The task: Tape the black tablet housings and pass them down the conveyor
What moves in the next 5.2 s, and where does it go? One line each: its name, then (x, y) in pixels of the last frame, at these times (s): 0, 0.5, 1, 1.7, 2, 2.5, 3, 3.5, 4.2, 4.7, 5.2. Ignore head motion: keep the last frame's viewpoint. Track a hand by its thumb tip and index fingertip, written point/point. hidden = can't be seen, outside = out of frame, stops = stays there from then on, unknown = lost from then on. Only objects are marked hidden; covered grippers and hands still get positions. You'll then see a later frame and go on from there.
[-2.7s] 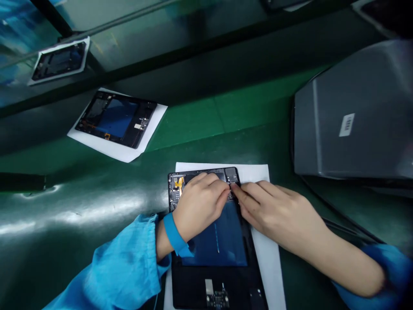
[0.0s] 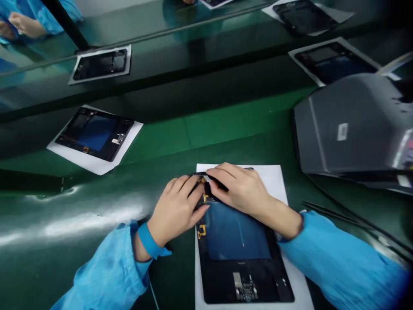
black tablet housing on white sheet: (95, 133) (95, 133) (95, 133) (58, 136) (55, 137) (165, 175) (259, 248) (251, 225) (252, 231) (252, 236) (252, 236)
small piece of white tape: (404, 181) (404, 181) (404, 181) (404, 181) (404, 181) (404, 181) (404, 181) (404, 181) (412, 163) (309, 206) (291, 190)
left hand: (208, 205)/(206, 185) (207, 204)/(206, 186) (207, 205)/(204, 188) (93, 157)/(84, 150) (93, 155)/(85, 148) (171, 245)/(170, 229) outside outside/(255, 309) unknown
right hand: (212, 178)/(207, 173) (210, 177)/(207, 174) (205, 180)/(203, 178) (257, 227)/(237, 219) (253, 224)/(233, 217) (276, 243)/(253, 225) (314, 286)/(286, 255) (333, 251)/(335, 270) outside (331, 210)/(317, 207) (301, 191)/(291, 186)

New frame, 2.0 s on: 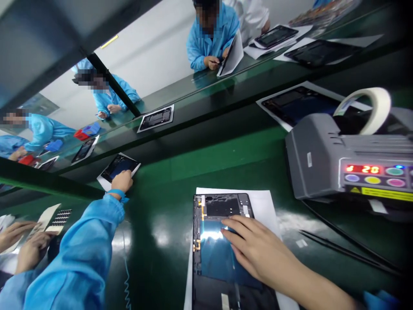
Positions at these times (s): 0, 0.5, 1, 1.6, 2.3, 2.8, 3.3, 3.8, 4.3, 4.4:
black tablet housing on white sheet: (119, 169) (169, 191) (252, 272) (240, 245) (242, 252) (243, 258) stops
small piece of white tape: (381, 199) (381, 199) (381, 199) (381, 199) (385, 193) (281, 228) (273, 214) (266, 215) stops
left hand: (136, 179)/(132, 175) (160, 230)/(164, 225) outside outside unknown
right hand: (235, 241)/(220, 233) (246, 256)/(223, 235) outside/(285, 291) (303, 275)/(315, 303) (399, 202)/(388, 195) (293, 231)/(286, 229) (279, 215)/(270, 210) (275, 217)/(267, 213) stops

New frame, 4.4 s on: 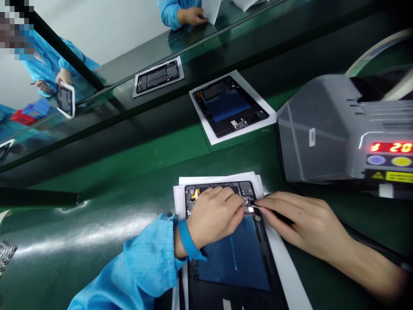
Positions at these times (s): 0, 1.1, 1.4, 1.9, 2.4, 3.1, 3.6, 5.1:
small piece of white tape: (254, 205) (252, 204) (253, 206) (252, 205) (253, 205) (252, 204) (256, 197) (248, 205)
right hand: (264, 208)/(257, 206) (263, 206)/(256, 205) (262, 208)/(256, 206) (263, 208)/(255, 206) (263, 207)/(256, 206) (263, 206)/(256, 206) (266, 201)/(257, 198) (253, 206)/(252, 204)

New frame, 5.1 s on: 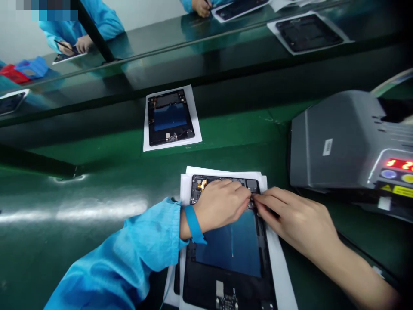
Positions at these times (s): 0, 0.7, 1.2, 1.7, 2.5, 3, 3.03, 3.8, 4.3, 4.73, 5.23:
black tablet housing on white sheet: (170, 117) (170, 117) (170, 117) (170, 117) (170, 117) (170, 117) (170, 117) (125, 120) (108, 137) (233, 272) (230, 237)
small piece of white tape: (252, 199) (256, 189) (256, 189) (256, 189) hidden hidden hidden hidden hidden hidden hidden
small piece of white tape: hidden outside outside (342, 197) (208, 180) (205, 182) (206, 181) (197, 180) (197, 180) hidden hidden
small piece of white tape: (385, 203) (385, 203) (385, 203) (385, 203) (385, 203) (385, 203) (385, 203) (385, 203) (385, 203) (385, 203) (388, 187)
left hand: (250, 200)/(243, 201) (259, 188)/(251, 186) (261, 187)/(251, 186) (197, 203)/(199, 195) (195, 208)/(203, 190) (194, 208)/(201, 190) (194, 207)/(201, 190) (123, 146)/(118, 149) (126, 163)/(124, 155) outside outside
right hand: (258, 200)/(256, 198) (293, 212)/(287, 199) outside unknown

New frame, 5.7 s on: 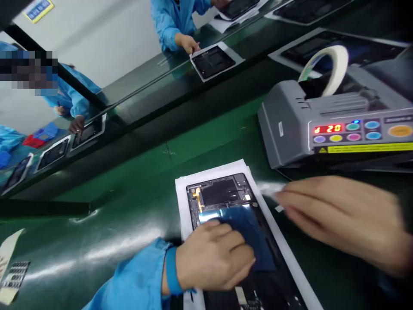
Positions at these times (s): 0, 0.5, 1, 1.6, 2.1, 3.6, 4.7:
small piece of white tape: (272, 189) (250, 196) (242, 191) (247, 196) (246, 197) (251, 195) (250, 200)
left hand: (253, 261)/(246, 256) (252, 224)/(249, 225) (256, 230)/(245, 228) (259, 235)/(244, 232) (257, 231)/(244, 231) (257, 226)/(245, 229) (244, 190)/(244, 193)
right hand: (278, 208)/(269, 208) (263, 199)/(254, 196) (254, 195)/(246, 191) (253, 198)/(244, 194) (253, 198)/(244, 194) (258, 193)/(248, 187) (257, 196)/(249, 189)

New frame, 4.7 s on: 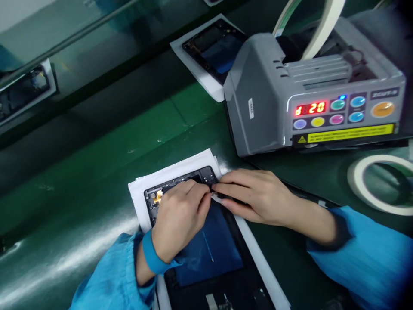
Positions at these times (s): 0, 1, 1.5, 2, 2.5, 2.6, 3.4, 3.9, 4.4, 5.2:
small piece of white tape: (216, 198) (217, 209) (216, 209) (214, 215) (219, 193) (223, 177) (210, 184) (209, 186) (208, 192) (207, 192)
left hand: (210, 193)/(210, 195) (209, 196)/(207, 199) (209, 197)/(207, 200) (208, 203)/(205, 203) (205, 195)/(205, 197) (206, 194)/(206, 196) (207, 194)/(207, 197) (206, 194)/(206, 198) (206, 199)/(205, 202) (206, 200)/(202, 206)
right hand: (223, 199)/(215, 190) (221, 207)/(215, 193) (221, 207)/(214, 194) (218, 214)/(212, 200) (223, 191)/(211, 185) (225, 179)/(215, 174) (216, 184)/(212, 181) (215, 185)/(210, 181) (213, 191)/(210, 190) (213, 198)/(210, 195)

